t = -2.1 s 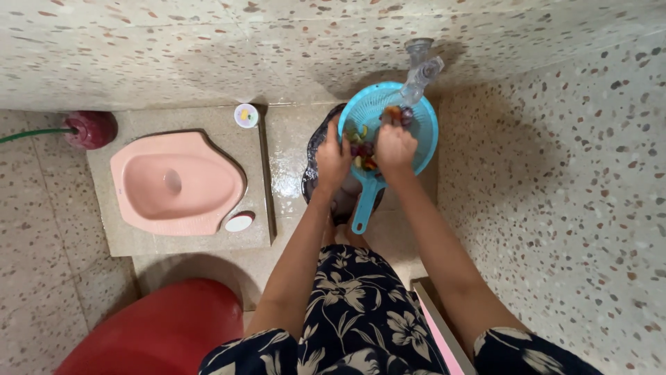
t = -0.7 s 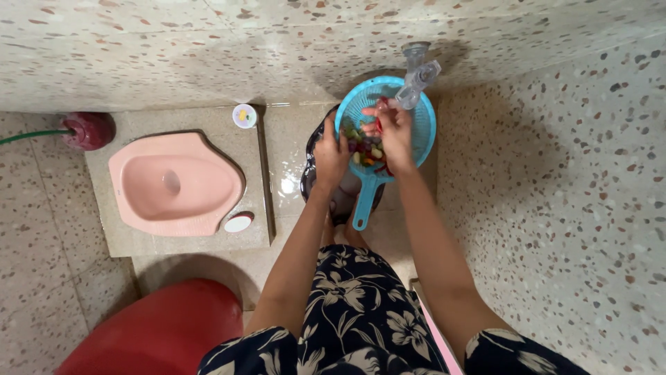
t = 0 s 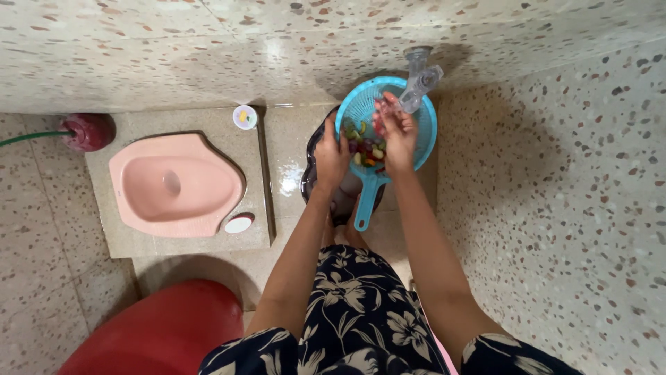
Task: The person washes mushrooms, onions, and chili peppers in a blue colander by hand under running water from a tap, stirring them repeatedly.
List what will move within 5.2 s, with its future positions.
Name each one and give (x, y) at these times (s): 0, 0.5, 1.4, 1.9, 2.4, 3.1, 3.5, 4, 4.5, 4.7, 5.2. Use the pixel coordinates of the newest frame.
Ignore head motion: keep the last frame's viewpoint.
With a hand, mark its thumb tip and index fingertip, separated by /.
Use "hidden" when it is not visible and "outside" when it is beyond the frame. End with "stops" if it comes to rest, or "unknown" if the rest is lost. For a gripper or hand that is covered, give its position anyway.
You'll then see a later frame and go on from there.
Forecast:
blue plastic colander with vegetables: (386, 128) (385, 128) (385, 129) (386, 129) (387, 133) (381, 132) (374, 138) (370, 128) (371, 131) (376, 132) (376, 123)
small red tomato: hidden hidden hidden hidden (393, 113) (387, 115) (388, 128) (390, 129) (384, 139) hidden hidden
left hand: (343, 129)/(336, 111) (341, 131)/(335, 112) (342, 131)/(335, 112) (343, 132)/(336, 115) (345, 135)/(338, 119) (341, 124)/(337, 108) (342, 117)/(339, 111) (343, 165)/(321, 161) (336, 149)/(340, 143) (339, 147)/(345, 141) (329, 141)/(334, 132)
right hand: (385, 105)/(385, 93) (394, 103)/(394, 98) (378, 108)/(389, 105) (380, 117)/(385, 114) (362, 131)/(370, 130) (392, 104)/(391, 100) (392, 108)/(390, 104) (403, 111)/(402, 107) (392, 121)/(395, 119) (389, 107)/(380, 107) (388, 110)/(379, 104)

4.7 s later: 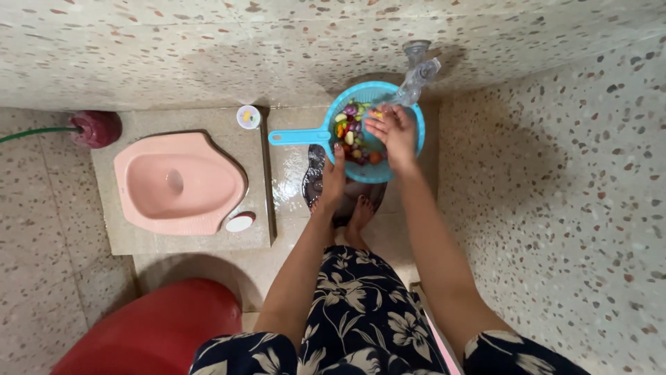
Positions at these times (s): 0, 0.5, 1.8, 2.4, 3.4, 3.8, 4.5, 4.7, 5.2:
blue plastic colander with vegetables: (375, 131) (375, 122) (371, 118) (374, 117) (368, 114) (364, 115) (354, 124) stops
left hand: (338, 146)/(344, 140) (328, 139)/(333, 131) (323, 129)/(325, 123) (324, 128)/(330, 120) (318, 126)/(320, 117) (316, 130)/(319, 118) (312, 142)/(315, 131) stops
right hand: (387, 107)/(379, 107) (386, 110)/(378, 103) (376, 101)/(370, 98) (378, 109)/(375, 108) (375, 133)/(373, 115) (353, 136)/(355, 124) (362, 106)/(362, 104) (364, 103)/(363, 98) (367, 103)/(359, 92)

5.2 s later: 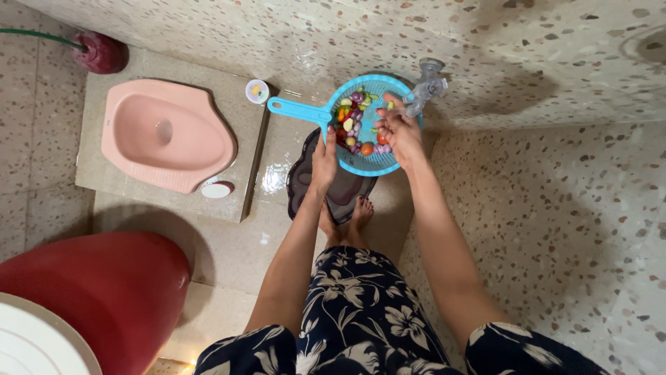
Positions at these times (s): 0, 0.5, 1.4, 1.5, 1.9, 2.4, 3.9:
right hand: (390, 110)/(384, 99) (402, 108)/(392, 121) (390, 118)/(395, 116) (391, 115)/(392, 116) (390, 120)/(390, 113) (384, 135)/(377, 121) (383, 118)/(382, 105)

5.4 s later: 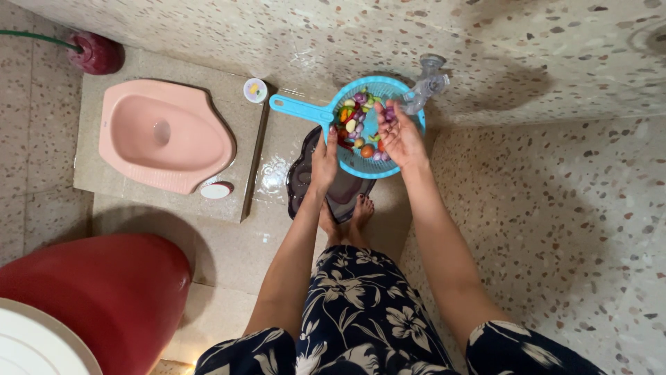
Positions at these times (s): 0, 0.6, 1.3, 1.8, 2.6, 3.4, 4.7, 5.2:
small round tan mushroom: (359, 143) (359, 143) (358, 143) (357, 143) (357, 142) (372, 125) (388, 112) (396, 112)
right hand: (397, 105)/(388, 104) (403, 105)/(383, 109) (403, 108)/(387, 97) (399, 111)/(385, 108) (391, 133)/(395, 124) (371, 125)/(375, 119) (401, 113)/(383, 106) (402, 113)/(383, 115)

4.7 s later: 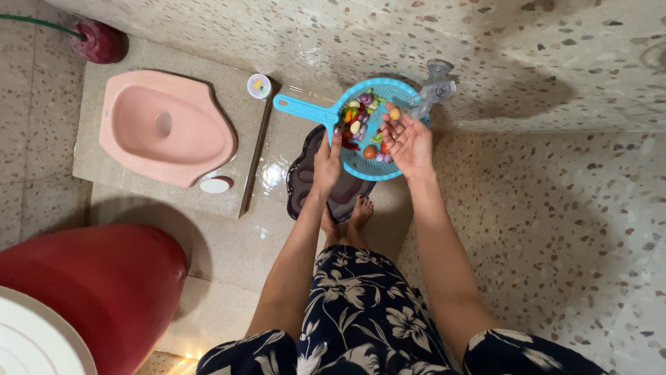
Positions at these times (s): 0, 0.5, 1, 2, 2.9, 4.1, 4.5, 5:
peeled garlic clove: (355, 127) (355, 127) (355, 129) (354, 128) (355, 130) (400, 113) stops
right hand: (408, 114)/(390, 107) (408, 115)/(389, 116) (395, 117)/(398, 104) (398, 134)/(398, 127) (358, 136)/(366, 126) (407, 111)/(392, 107) (392, 116)/(395, 106) (408, 114)/(392, 109)

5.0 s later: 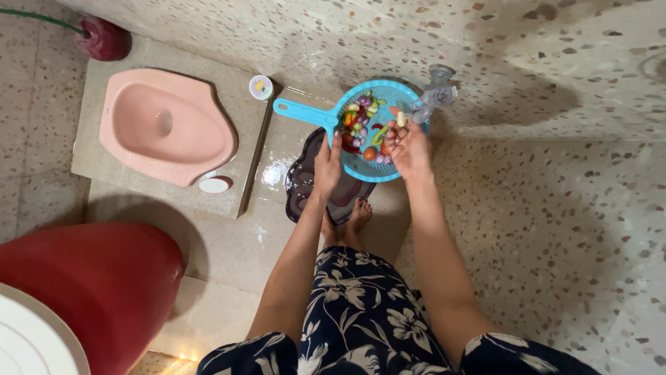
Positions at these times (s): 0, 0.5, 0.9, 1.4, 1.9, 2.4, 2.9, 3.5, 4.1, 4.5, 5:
peeled garlic clove: (402, 119) (400, 135) (396, 141) (393, 137) (391, 133) (389, 129) hidden hidden (389, 128) stops
peeled purple shallot: hidden hidden hidden hidden (368, 136) (407, 117) (406, 116) (403, 116) (397, 131) hidden hidden
right hand: (409, 117)/(394, 113) (397, 144)/(404, 130) (400, 150)/(405, 146) (367, 139)/(370, 129) (366, 140)/(373, 134) (398, 118)/(413, 114) (406, 114)/(399, 112) (412, 115)/(397, 111) (395, 138)/(400, 127) (357, 150)/(359, 138) (365, 152)/(358, 138)

